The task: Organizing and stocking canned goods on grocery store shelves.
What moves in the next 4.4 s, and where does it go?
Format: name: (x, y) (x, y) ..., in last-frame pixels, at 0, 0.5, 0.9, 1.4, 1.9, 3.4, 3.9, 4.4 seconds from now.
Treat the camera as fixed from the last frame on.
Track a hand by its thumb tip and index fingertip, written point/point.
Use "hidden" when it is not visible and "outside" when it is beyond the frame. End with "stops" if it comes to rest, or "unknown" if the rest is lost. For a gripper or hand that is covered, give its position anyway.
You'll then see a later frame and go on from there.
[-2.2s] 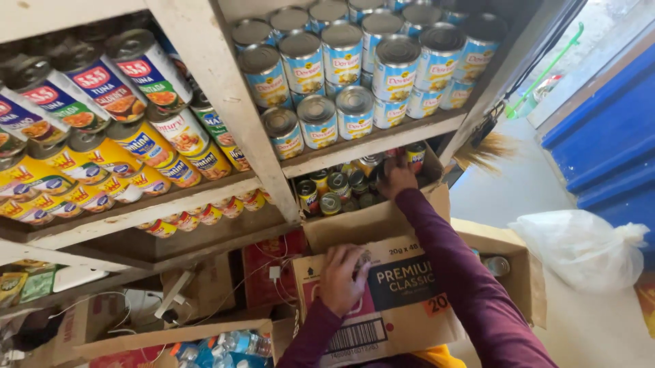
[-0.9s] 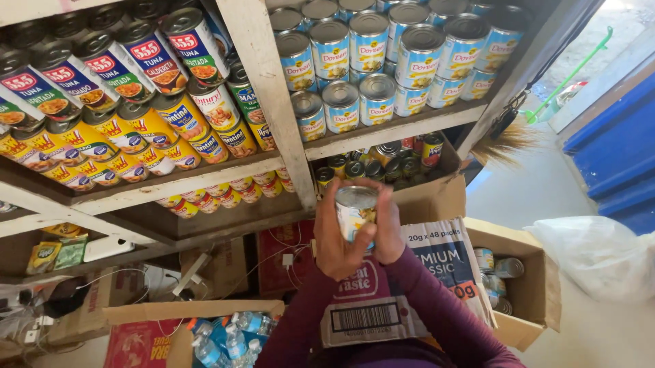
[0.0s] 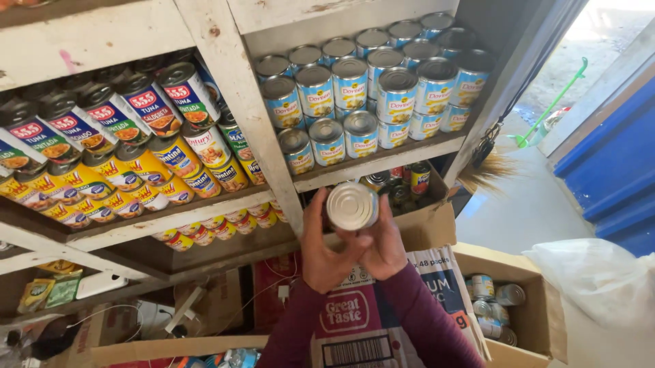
light blue Doreen milk can: (352, 208) (359, 130) (360, 102) (364, 101) (356, 100) stops
light blue Doreen milk can: hidden hidden hidden hidden hidden hidden (381, 200) (343, 223)
left hand: (358, 228)/(326, 190) (369, 153)/(332, 109) (369, 122)/(342, 80) (370, 122)/(346, 79) (361, 132)/(331, 91) (351, 277)/(349, 269) (355, 250)/(350, 235) (330, 201)/(326, 211)
right hand: (382, 197)/(346, 192) (381, 161)/(377, 150) (374, 147)/(375, 138) (371, 146)/(377, 133) (373, 168)/(378, 151) (382, 161)/(396, 163) (395, 190)/(388, 190) (363, 234)/(340, 211)

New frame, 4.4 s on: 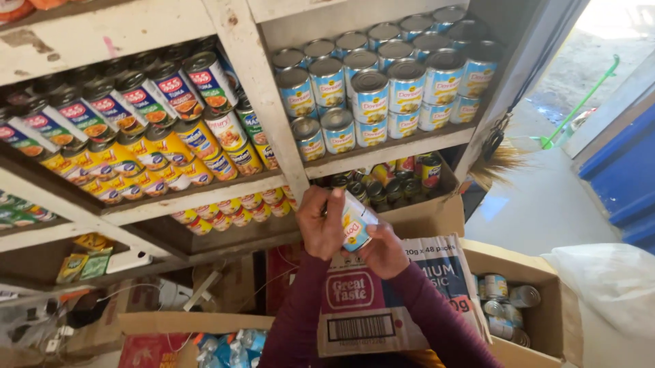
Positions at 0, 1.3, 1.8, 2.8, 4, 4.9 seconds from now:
light blue Doreen milk can: (353, 222) (353, 200) (331, 118) (331, 111) stops
left hand: (338, 194)/(334, 204) (360, 215)/(350, 176) (343, 107)/(318, 105) (340, 105)/(319, 101) (353, 240)/(349, 234) (369, 216)/(353, 195)
right hand: (369, 226)/(348, 205) (347, 218)/(397, 152) (334, 182)/(340, 155) (332, 179)/(344, 141) (361, 164)/(363, 160) (371, 203)/(363, 219)

